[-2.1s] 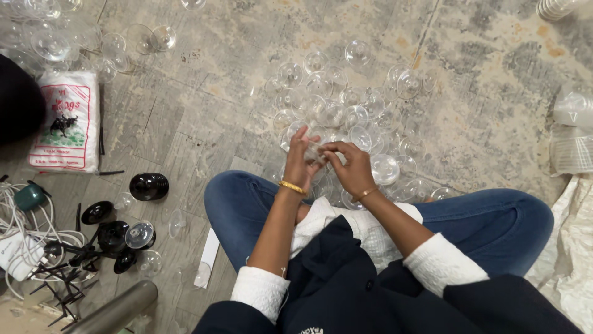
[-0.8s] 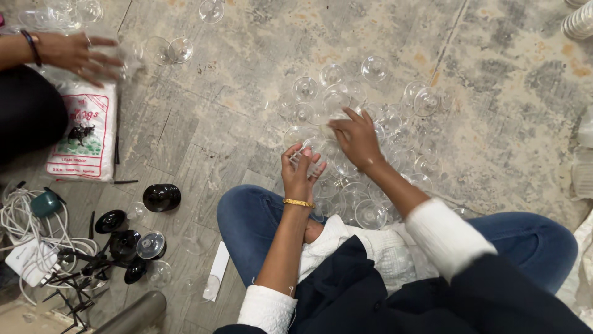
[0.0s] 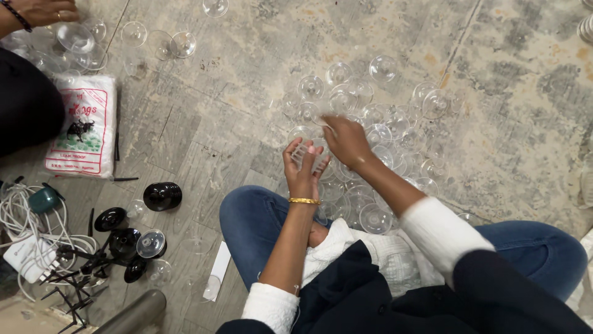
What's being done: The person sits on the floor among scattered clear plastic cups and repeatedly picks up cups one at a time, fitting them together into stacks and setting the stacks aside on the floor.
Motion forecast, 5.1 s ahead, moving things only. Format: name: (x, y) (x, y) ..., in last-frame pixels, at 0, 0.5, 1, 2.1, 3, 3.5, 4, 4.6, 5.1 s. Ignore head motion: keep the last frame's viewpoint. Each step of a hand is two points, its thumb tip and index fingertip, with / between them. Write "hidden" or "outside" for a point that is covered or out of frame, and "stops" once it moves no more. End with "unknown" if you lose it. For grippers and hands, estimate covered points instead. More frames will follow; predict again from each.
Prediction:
stack of clear plastic cups: (309, 158) (313, 158) (318, 159) (333, 150) (340, 159) (342, 158) (355, 179) (334, 157) (356, 162)
clear plastic cup: hidden hidden hidden (388, 166) (378, 148) (383, 146) (372, 178) hidden hidden
left hand: (313, 150)/(301, 141) (316, 152)/(305, 142) (321, 153)/(310, 142) (336, 145)/(329, 131) (344, 157)/(339, 140) (338, 156)/(337, 138) (355, 176)/(357, 160) (324, 153)/(322, 139) (347, 144)/(347, 131)
right hand: (325, 129)/(321, 121) (383, 76)/(378, 65) (366, 95)/(366, 81) (391, 173)/(388, 156) (369, 162)/(372, 145) (400, 141)/(396, 139) (374, 150)/(363, 144) (360, 125)/(358, 118) (350, 183)/(360, 141)

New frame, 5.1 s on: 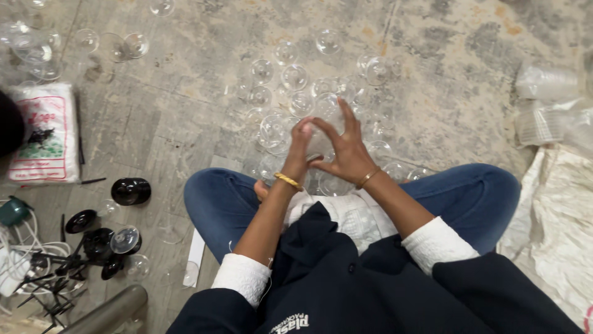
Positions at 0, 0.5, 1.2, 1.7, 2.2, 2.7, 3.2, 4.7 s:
stack of clear plastic cups: (321, 144) (415, 130) hidden hidden hidden hidden hidden hidden
short stack of clear plastic cups: hidden hidden (288, 134) (285, 136) (305, 149) (300, 150) (296, 148) (270, 152)
clear plastic cup: hidden hidden hidden (357, 132) (310, 146) hidden hidden hidden
clear plastic cup: hidden hidden hidden hidden hidden (329, 130) (302, 145) hidden
left hand: (309, 128)/(310, 116) (267, 128)/(258, 117) (303, 139)/(293, 123) (276, 123)/(281, 112) (301, 137)/(309, 126) (298, 138)/(299, 132) (291, 138)/(291, 130) (251, 142)/(257, 139)
right hand: (317, 164)/(319, 122) (409, 121)/(428, 113) (344, 121)/(348, 102) (369, 124)/(361, 120) (313, 132)/(307, 124) (326, 132)/(329, 116) (305, 148)/(300, 141) (274, 104)/(266, 102)

